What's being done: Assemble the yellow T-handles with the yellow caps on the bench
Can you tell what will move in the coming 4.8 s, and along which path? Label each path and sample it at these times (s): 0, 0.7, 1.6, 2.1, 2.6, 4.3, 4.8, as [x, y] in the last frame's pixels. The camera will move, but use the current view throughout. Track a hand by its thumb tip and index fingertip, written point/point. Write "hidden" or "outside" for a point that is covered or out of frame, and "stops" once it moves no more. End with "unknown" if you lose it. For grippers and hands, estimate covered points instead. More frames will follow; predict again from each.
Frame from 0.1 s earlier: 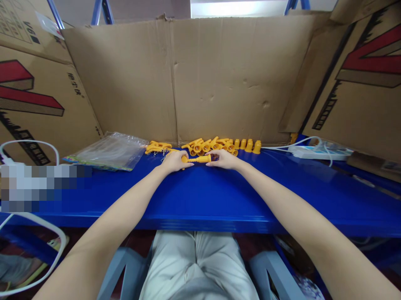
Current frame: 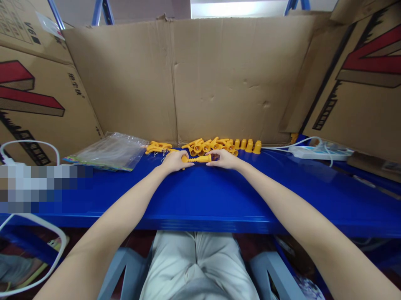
yellow T-handle corkscrew: [188, 160] [193, 129] [196, 140] hidden hidden hidden hidden
yellow cap: [205, 159] [204, 127] hidden hidden hidden hidden hidden
left hand: [193, 164]/[187, 160] [185, 153]/[184, 147] [187, 160]/[188, 159] [187, 160]/[188, 160] [187, 160]/[188, 162] [171, 151]/[172, 153] [153, 155]/[156, 149]
right hand: [206, 165]/[203, 156] [205, 124]/[204, 122] [200, 143]/[196, 140] [230, 130]/[230, 125] [239, 146]/[234, 140] unknown

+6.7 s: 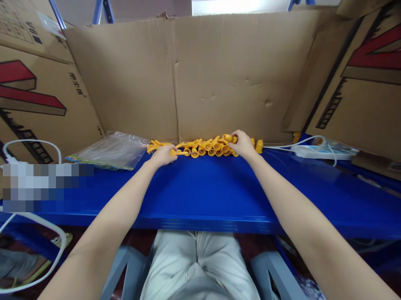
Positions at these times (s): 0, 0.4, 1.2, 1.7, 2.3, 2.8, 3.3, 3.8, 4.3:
yellow T-handle corkscrew: [175, 152] [181, 159] [184, 158] stops
yellow cap: [231, 138] [208, 159] [204, 158] stops
left hand: [175, 157]/[177, 152] [180, 162]/[181, 158] [184, 162]/[186, 160] stops
right hand: [230, 144]/[229, 137] [211, 161]/[207, 159] [204, 162]/[199, 158] [205, 161]/[204, 153] [204, 160]/[206, 157] [205, 150]/[208, 159] [205, 152]/[209, 159] [205, 148]/[208, 161] [207, 147]/[208, 162]

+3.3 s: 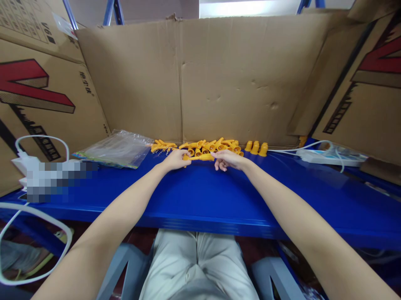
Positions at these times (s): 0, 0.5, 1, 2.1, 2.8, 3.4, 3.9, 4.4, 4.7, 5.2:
yellow T-handle corkscrew: [188, 157] [189, 158] [189, 159] [189, 159] [188, 156] [212, 120] [213, 141] hidden hidden hidden
yellow cap: [207, 157] [208, 157] [207, 158] [206, 158] [205, 154] [221, 126] [219, 141] hidden hidden hidden
right hand: [208, 153]/[212, 160] [209, 149]/[212, 162] [211, 148]/[211, 163] [207, 159]/[210, 161] [208, 155]/[210, 152] [216, 130]/[216, 122] [217, 139]/[215, 136] [233, 141]/[232, 140] [234, 143]/[233, 143] [235, 144]/[235, 142]

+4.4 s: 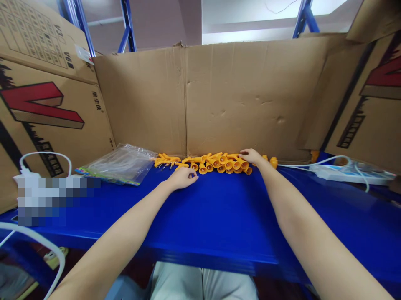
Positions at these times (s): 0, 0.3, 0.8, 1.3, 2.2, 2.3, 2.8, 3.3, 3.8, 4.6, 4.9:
left hand: [197, 177]/[196, 180] [197, 177]/[197, 180] [197, 177]/[197, 180] [197, 177]/[196, 180] [197, 177]/[196, 180] [197, 177]/[196, 180] [196, 177]/[194, 179] [146, 160]/[136, 152] [129, 159]/[116, 157] [170, 163]/[172, 161] [174, 167]/[171, 160]
right hand: [240, 155]/[238, 154] [240, 157]/[239, 156] [242, 157]/[242, 156] [241, 156]/[240, 158] [247, 158]/[248, 162] [250, 159]/[252, 162] [259, 169]/[262, 167] [260, 172]/[261, 170] [260, 170]/[268, 156] [260, 171]/[266, 163] [260, 171]/[265, 162]

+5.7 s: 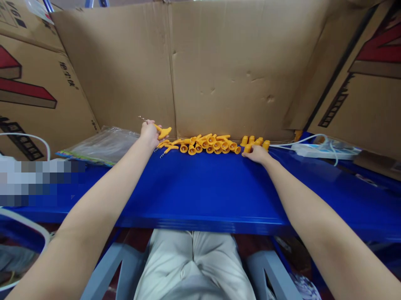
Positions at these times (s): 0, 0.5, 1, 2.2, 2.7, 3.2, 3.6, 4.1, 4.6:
yellow T-handle corkscrew: [162, 132] [167, 147] [165, 138] [182, 156] [186, 158] stops
yellow cap: [247, 149] [246, 148] [243, 139] [210, 156] [205, 158] [205, 158] stops
left hand: [150, 121]/[155, 120] [172, 144]/[169, 138] [172, 138]/[170, 139] [183, 161]/[182, 156] [188, 162]/[187, 158] [187, 161]/[187, 156] [187, 159]/[186, 156] [189, 159]/[187, 155] [191, 160]/[186, 155]
right hand: [242, 155]/[245, 154] [242, 154]/[246, 151] [241, 143]/[242, 139] [213, 160]/[212, 154] [203, 160]/[209, 160] [205, 155]/[210, 162] [206, 153]/[208, 157] [209, 145]/[209, 161] [206, 155]/[207, 157]

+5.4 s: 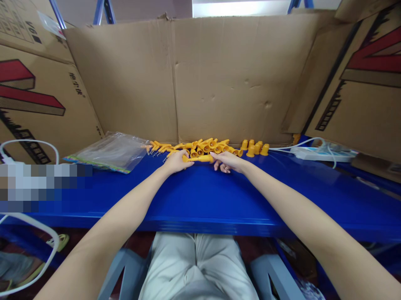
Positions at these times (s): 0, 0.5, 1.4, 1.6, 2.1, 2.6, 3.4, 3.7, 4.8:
yellow T-handle corkscrew: [187, 159] [187, 159] [189, 159] [188, 159] [189, 159] [189, 159] [193, 152] [200, 126] [193, 142]
yellow cap: [206, 158] [206, 157] [207, 157] [207, 157] [207, 159] [207, 159] [211, 149] [214, 128] [200, 145]
left hand: [194, 163]/[188, 160] [194, 163]/[188, 159] [196, 163]/[189, 160] [195, 163]/[189, 160] [196, 163]/[189, 159] [196, 163]/[189, 159] [199, 161]/[194, 145] [193, 159]/[194, 159] [193, 163]/[193, 166]
right hand: [209, 153]/[211, 162] [208, 161]/[208, 159] [209, 151]/[211, 162] [209, 158]/[209, 157] [209, 155]/[211, 162] [209, 153]/[213, 159] [214, 145]/[212, 148] [213, 128]/[216, 125] [197, 145]/[198, 143]

